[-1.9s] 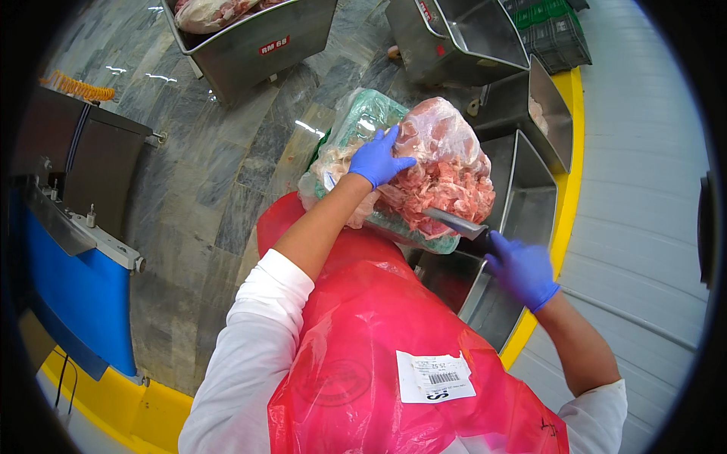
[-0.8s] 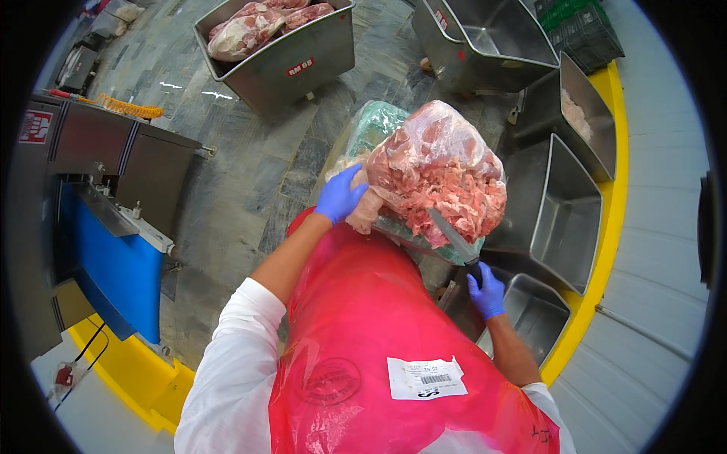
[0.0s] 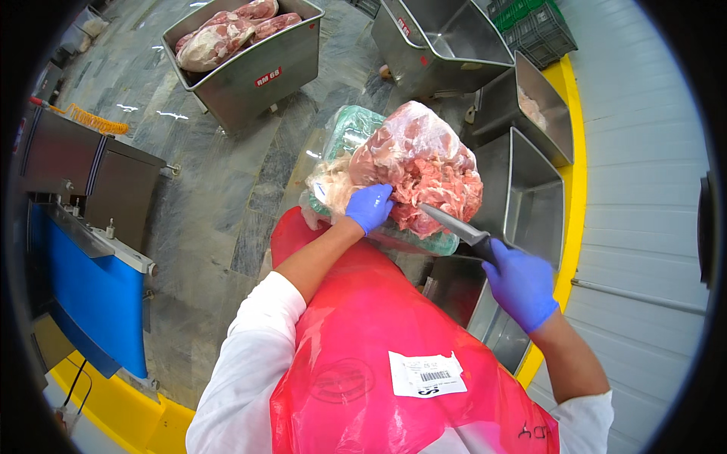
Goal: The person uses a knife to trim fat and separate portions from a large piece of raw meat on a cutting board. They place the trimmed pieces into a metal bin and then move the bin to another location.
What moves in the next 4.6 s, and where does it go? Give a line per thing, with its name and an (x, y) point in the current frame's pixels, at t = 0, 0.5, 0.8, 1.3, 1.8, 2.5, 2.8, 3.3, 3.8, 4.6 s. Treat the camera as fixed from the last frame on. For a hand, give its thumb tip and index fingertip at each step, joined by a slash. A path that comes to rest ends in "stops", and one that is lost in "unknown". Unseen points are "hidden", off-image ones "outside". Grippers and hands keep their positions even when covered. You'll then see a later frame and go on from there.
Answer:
knife with black handle: (463, 232) (451, 241) (441, 248) (445, 252) (463, 221) (456, 198) (462, 204) (451, 208) (450, 226) (447, 239)
left hand: (392, 202)/(387, 194) (374, 205)/(366, 183) (377, 211)/(373, 194) (389, 216)/(380, 214) unknown
right hand: (489, 267)/(498, 251) (465, 277)/(476, 256) (450, 284)/(463, 267) (460, 291)/(470, 270) (488, 252)/(486, 237) (490, 219)/(486, 209) (499, 223)/(488, 209) (486, 239)/(480, 222) (474, 266)/(470, 237) (463, 279)/(465, 255)

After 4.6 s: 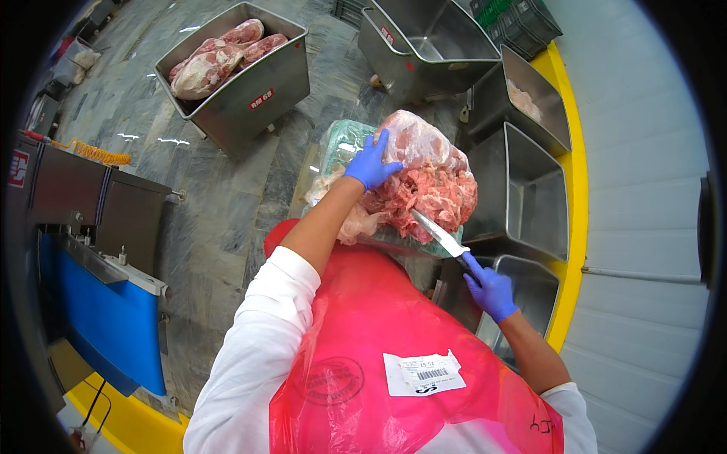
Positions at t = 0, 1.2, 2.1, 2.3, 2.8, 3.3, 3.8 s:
knife with black handle: (446, 241) (453, 244) (441, 225) (432, 207) (428, 222) (423, 248) (426, 262)
left hand: (401, 167)/(384, 130) (388, 223)/(381, 224) (391, 207)/(383, 212) (386, 204)/(376, 207) (380, 201)/(376, 201) (375, 201)/(371, 201) (374, 209)/(368, 199)
right hand: (466, 278)/(466, 254) (472, 285)/(477, 260) (472, 253)/(467, 239) (464, 216)/(469, 211) (450, 233)/(428, 222) (442, 292)/(433, 265) (432, 306)/(440, 275)

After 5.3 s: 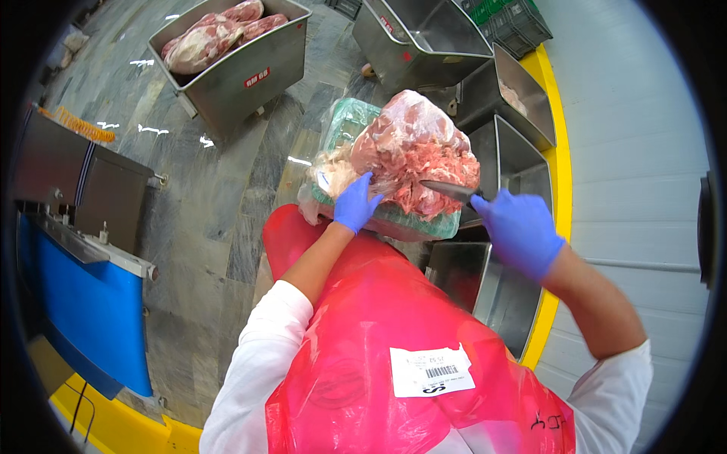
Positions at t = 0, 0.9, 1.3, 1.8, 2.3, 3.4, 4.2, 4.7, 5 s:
knife with black handle: (457, 192) (453, 186) (456, 200) (441, 178) (439, 171) (459, 182) (451, 203) (463, 216) (462, 219)
left hand: (380, 194)/(372, 180) (384, 199)/(375, 204) (378, 199)/(369, 204) (386, 194)/(377, 193) (387, 194)/(379, 196) (375, 187)/(367, 190) (380, 195)/(369, 191) (399, 188)/(392, 193) (384, 199)/(377, 202)
right hand: (492, 223)/(483, 209) (494, 204)/(478, 185) (491, 234)/(481, 210) (482, 198)/(473, 190) (481, 174)/(479, 170) (497, 201)/(480, 181) (474, 236)/(474, 213) (490, 260)/(492, 240) (484, 262)/(489, 239)

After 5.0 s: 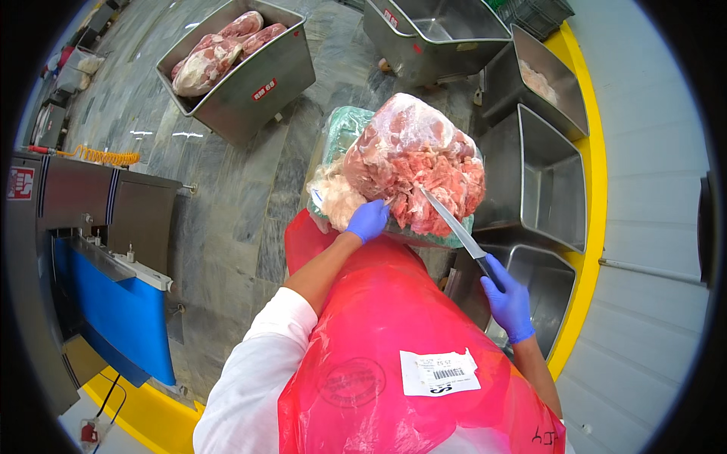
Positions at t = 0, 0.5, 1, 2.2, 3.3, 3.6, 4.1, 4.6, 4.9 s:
left hand: (387, 207)/(382, 210) (399, 188)/(394, 197) (382, 204)/(377, 214) (394, 189)/(390, 198) (398, 190)/(393, 196) (396, 188)/(393, 195) (387, 196)/(382, 204) (375, 207)/(368, 216) (367, 210)/(359, 214)

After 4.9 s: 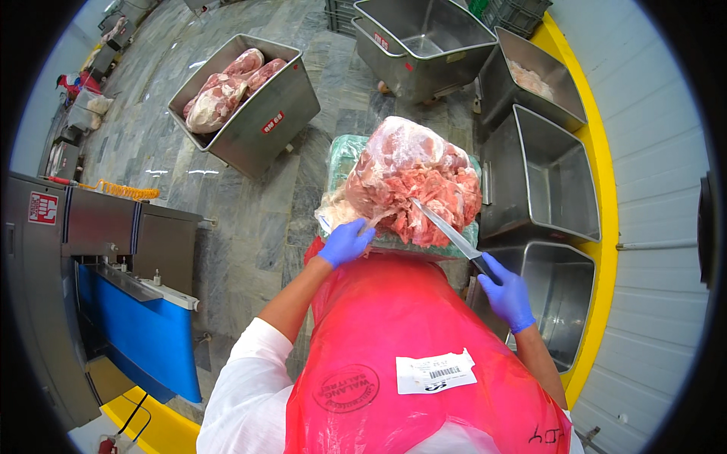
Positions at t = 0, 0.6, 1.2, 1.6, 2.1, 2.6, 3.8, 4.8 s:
knife with black handle: (457, 237) (457, 239) (459, 237) (457, 237) (456, 239) (503, 215) (454, 243) (454, 243)
bunch of pale fat trimmings: (338, 212) (338, 212) (338, 212) (349, 225) (354, 225) (349, 224) (477, 108) (584, 45)
left hand: (372, 229)/(366, 234) (399, 209)/(391, 219) (390, 213)/(385, 218) (333, 193)/(330, 200) (364, 238)/(340, 196) (364, 232)/(338, 201) (587, 111)/(570, 94) (407, 233)/(389, 226)
right hand: (481, 278)/(486, 254) (481, 279)/(487, 254) (484, 278)/(489, 254) (484, 278)/(489, 253) (482, 283)/(489, 258) (503, 265)/(511, 254) (530, 153)/(511, 132) (601, 65)/(594, 59)

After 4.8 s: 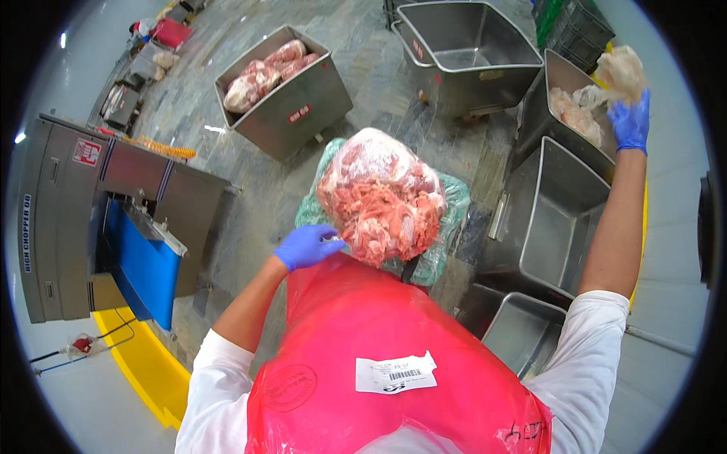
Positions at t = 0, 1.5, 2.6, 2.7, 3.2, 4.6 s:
large piece of raw meat: (381, 195) (381, 195) (378, 205) (379, 206) (382, 207) (286, 41)
bunch of pale fat trimmings: (621, 74) (558, 105) (558, 105) (558, 105) (558, 105) hidden
left hand: (343, 247)/(337, 237) (301, 214)/(306, 206) (339, 154)/(350, 171) (341, 155)/(353, 173) (356, 166)/(370, 187) (239, 53)/(256, 60)
right hand: (627, 91)/(621, 85) (338, 243)/(347, 233) (438, 247)/(431, 236) (438, 247)/(432, 236) (454, 252)/(442, 238) (305, 14)/(308, 21)

